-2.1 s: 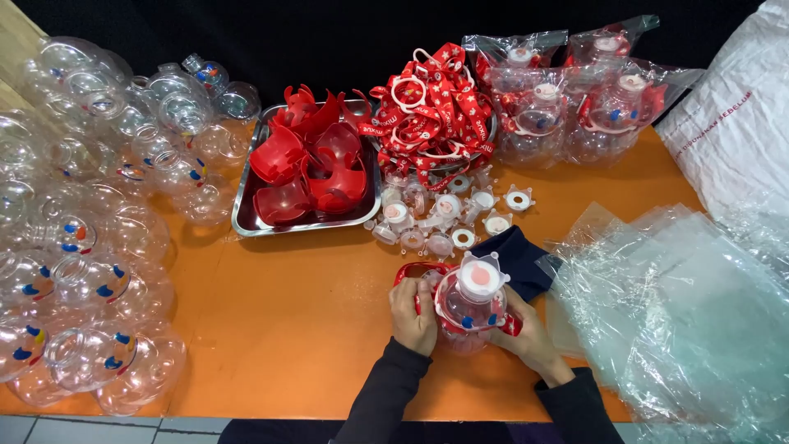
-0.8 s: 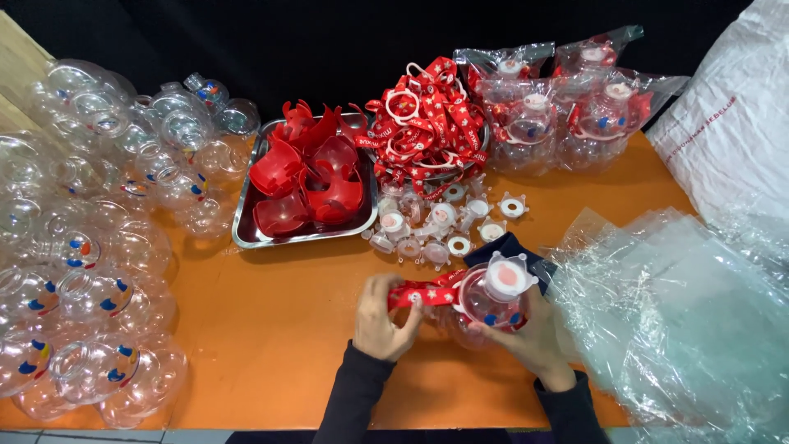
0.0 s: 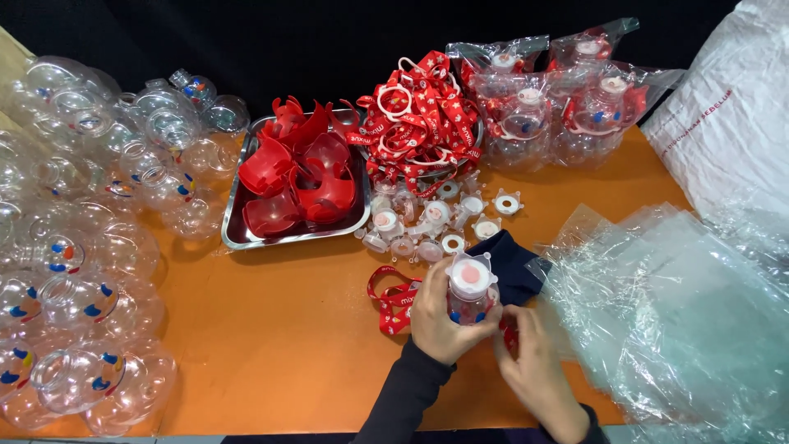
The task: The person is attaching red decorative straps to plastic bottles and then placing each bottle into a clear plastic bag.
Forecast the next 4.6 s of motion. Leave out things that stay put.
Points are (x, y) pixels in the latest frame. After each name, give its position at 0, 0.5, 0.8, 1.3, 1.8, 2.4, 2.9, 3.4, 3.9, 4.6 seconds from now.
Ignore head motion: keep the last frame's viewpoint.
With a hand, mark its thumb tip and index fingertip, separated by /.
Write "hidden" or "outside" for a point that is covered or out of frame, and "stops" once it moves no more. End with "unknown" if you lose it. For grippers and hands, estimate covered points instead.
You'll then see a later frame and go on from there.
clear bear-shaped bottle with white cap: (471, 300) (465, 297) (430, 287) (443, 285) (440, 288) (447, 298) (447, 302) (440, 286) (447, 299) (446, 304)
red patterned strap with white ring: (394, 300) (394, 297) (471, 326) (484, 308) (482, 309) (500, 315) (497, 316) (475, 306) (475, 315) (472, 319)
left hand: (496, 305)/(460, 260) (492, 305)/(458, 256) (454, 286)/(425, 251) (469, 285)/(433, 246) (454, 285)/(430, 250) (428, 272)/(413, 247) (455, 288)/(433, 254) (452, 270)/(422, 252) (417, 300)/(417, 256) (451, 341)/(422, 290)
right hand: (496, 333)/(499, 315) (489, 319)/(494, 334) (502, 302)/(510, 323) (466, 313)/(487, 292) (459, 312)/(499, 342) (513, 304)/(520, 314) (513, 308)/(514, 314) (446, 328)/(465, 261) (442, 322)/(459, 273) (441, 336)/(450, 282)

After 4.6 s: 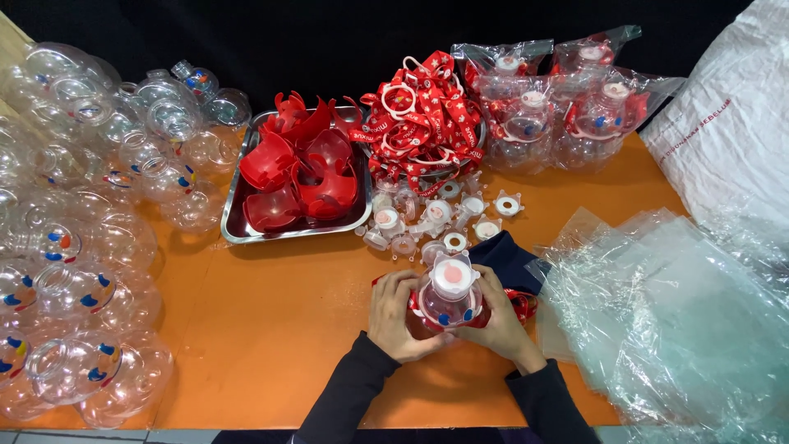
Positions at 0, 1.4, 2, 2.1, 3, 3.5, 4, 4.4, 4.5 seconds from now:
clear bear-shaped bottle with white cap: (449, 301) (449, 302) (444, 298) (447, 299) (563, 266) (482, 286) (449, 296) (450, 291) (451, 290)
red patterned strap with white ring: (475, 317) (408, 296) (403, 295) (404, 297) (460, 279) (424, 287) (409, 289) stops
translucent white crown-shaped cap: hidden hidden hidden hidden (420, 344) (418, 341) (356, 248) (393, 205) (395, 203)
left hand: (454, 338)/(425, 286) (412, 291)/(395, 308) (397, 281)/(397, 295) (402, 285)/(399, 298) (387, 287)/(379, 278) (437, 356)/(416, 333) (373, 251)/(351, 239) (406, 217)/(386, 196) (404, 232)/(404, 223)
right hand: (443, 332)/(452, 279) (448, 327)/(466, 281) (441, 340)/(458, 280) (439, 339)/(453, 284) (550, 293)/(571, 258) (466, 322)/(502, 297) (443, 333)/(475, 274) stops

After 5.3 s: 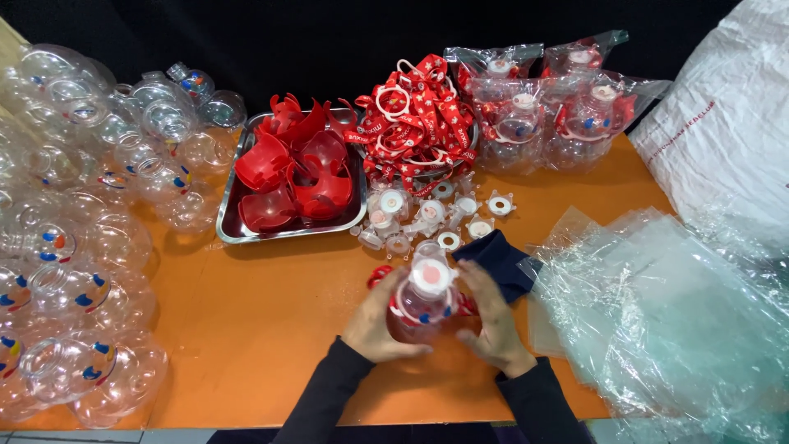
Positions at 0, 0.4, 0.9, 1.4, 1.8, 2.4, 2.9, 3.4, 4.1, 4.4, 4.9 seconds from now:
clear bear-shaped bottle with white cap: (425, 302) (341, 273) (332, 263) (326, 258) stops
red patterned strap with white ring: (394, 286) (388, 278) (380, 273) stops
clear plastic bag: hidden (609, 298) (609, 298) (606, 298) (521, 327) (427, 370) (413, 340) stops
left hand: (429, 352)/(405, 269) (357, 314)/(319, 249) (350, 306)/(305, 250) (347, 300)/(288, 247) (390, 357)/(398, 341) (372, 340)/(374, 313) (379, 337)/(354, 308) (431, 383)/(414, 328) stops
right hand: (459, 333)/(456, 271) (530, 278)/(549, 257) (570, 299)/(594, 268) (607, 294)/(612, 271) (440, 337)/(447, 296) (454, 347)/(458, 307) (455, 356)/(467, 325) (462, 356)/(470, 325) (462, 344)/(478, 344) (471, 338)/(478, 341) (472, 338)/(476, 333)

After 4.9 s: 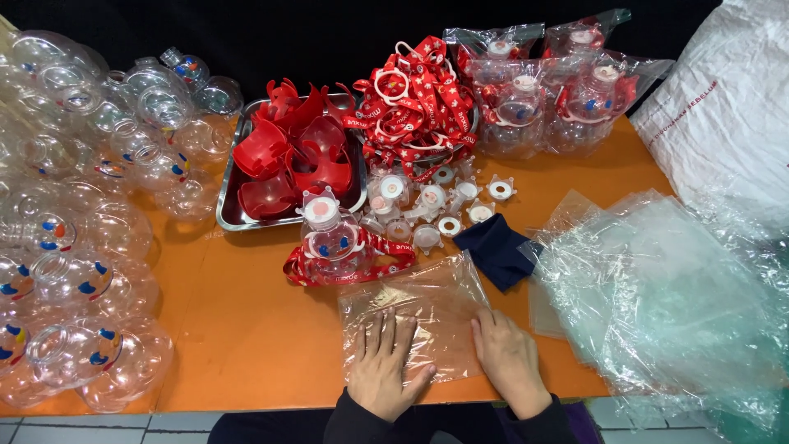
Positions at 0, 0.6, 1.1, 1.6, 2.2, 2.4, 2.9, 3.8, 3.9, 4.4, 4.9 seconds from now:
clear bear-shaped bottle with white cap: (332, 242) (332, 242) (332, 242) (332, 242) (332, 242) (334, 245) (297, 198) (443, 267) (440, 266) (401, 276) (401, 287)
red patterned strap with white ring: (376, 258) (376, 258) (376, 258) (376, 258) (376, 258) (381, 259) (348, 237) (498, 281) (493, 280) (499, 266) (498, 267)
clear plastic bag: (414, 322) (429, 331) (430, 322) (426, 327) (430, 359) (424, 356) (398, 337) (391, 326) stops
left hand: (434, 366)/(414, 316) (426, 369)/(405, 320) (427, 371)/(405, 319) (425, 372)/(403, 321) (345, 287)/(286, 235) (361, 274)/(300, 219) (335, 215)/(259, 162) (462, 293)/(434, 226) (460, 299)/(435, 227) (407, 309)/(383, 229) (402, 317)/(391, 239)
right hand: (475, 323)/(479, 318) (519, 314)/(520, 322) (507, 271)/(497, 262) (487, 307)/(490, 277) (484, 321)/(482, 299) (466, 341)/(466, 308) (441, 317)/(451, 292) (432, 294)/(434, 266) (434, 289)/(432, 263) (491, 246)/(485, 243) (533, 241)/(550, 277)

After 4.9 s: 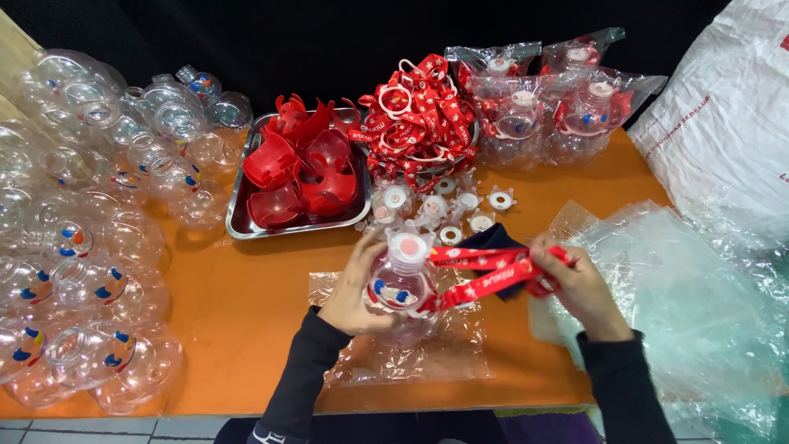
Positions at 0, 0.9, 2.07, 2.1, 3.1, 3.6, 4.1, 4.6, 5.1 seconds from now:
clear bear-shaped bottle with white cap: (402, 290) (419, 300) (437, 308) (439, 308) (458, 290) (470, 272) (508, 279) (506, 277) (494, 290)
red patterned strap with white ring: (497, 271) (468, 313) (477, 302) (480, 302) (452, 276) (470, 270) (532, 272) (530, 273) (513, 282)
clear plastic bag: (393, 329) (393, 329) (393, 329) (393, 329) (393, 329) (393, 329) (381, 321) (379, 321) (372, 323)
left hand: (403, 318)/(393, 244) (408, 321)/(411, 251) (433, 338)/(436, 266) (436, 341)/(440, 268) (453, 328)/(437, 256) (464, 307)/(429, 241) (428, 328)/(402, 288) (446, 305)/(438, 292) (438, 299)/(436, 295)
right hand: (529, 245)/(545, 279) (457, 366)/(443, 289) (471, 325)/(458, 263) (472, 327)/(457, 253) (443, 315)/(474, 244) (480, 260)/(467, 246) (567, 251)/(528, 247) (573, 252)/(535, 246) (554, 251)/(520, 253)

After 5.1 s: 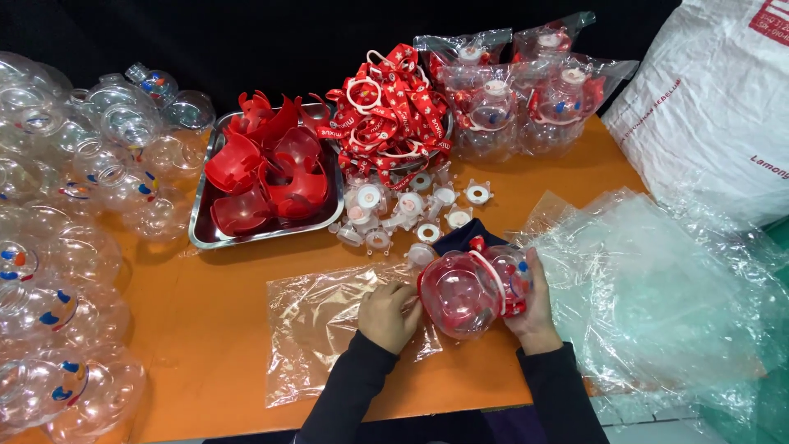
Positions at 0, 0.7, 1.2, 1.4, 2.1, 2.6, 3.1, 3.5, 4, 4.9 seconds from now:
clear bear-shaped bottle with white cap: (476, 289) (468, 286) (496, 269) (499, 278) (486, 262) (487, 274) (474, 284) stops
red patterned strap with white ring: (494, 279) (482, 280) (522, 273) (532, 278) (498, 256) (509, 269) (488, 274) stops
clear plastic bag: (351, 331) (349, 328) (330, 322) (320, 314) (316, 321) (365, 314) (360, 316) stops
left hand: (419, 301)/(417, 297) (411, 290)/(410, 286) (379, 279)/(374, 273) (363, 276)/(364, 274) (373, 302)/(372, 302) (418, 291)/(413, 283) (419, 294)/(415, 282) (429, 304)/(423, 285) (426, 318)/(429, 281) (440, 316)/(428, 277)
right hand: (534, 247)/(500, 250) (525, 249)/(499, 250) (558, 247)/(539, 249) (559, 247)/(516, 241) (535, 260)/(520, 240) (560, 253)/(520, 243) (527, 255)/(508, 250) (525, 253)/(509, 251) (524, 255)/(504, 252) (534, 256)/(523, 252)

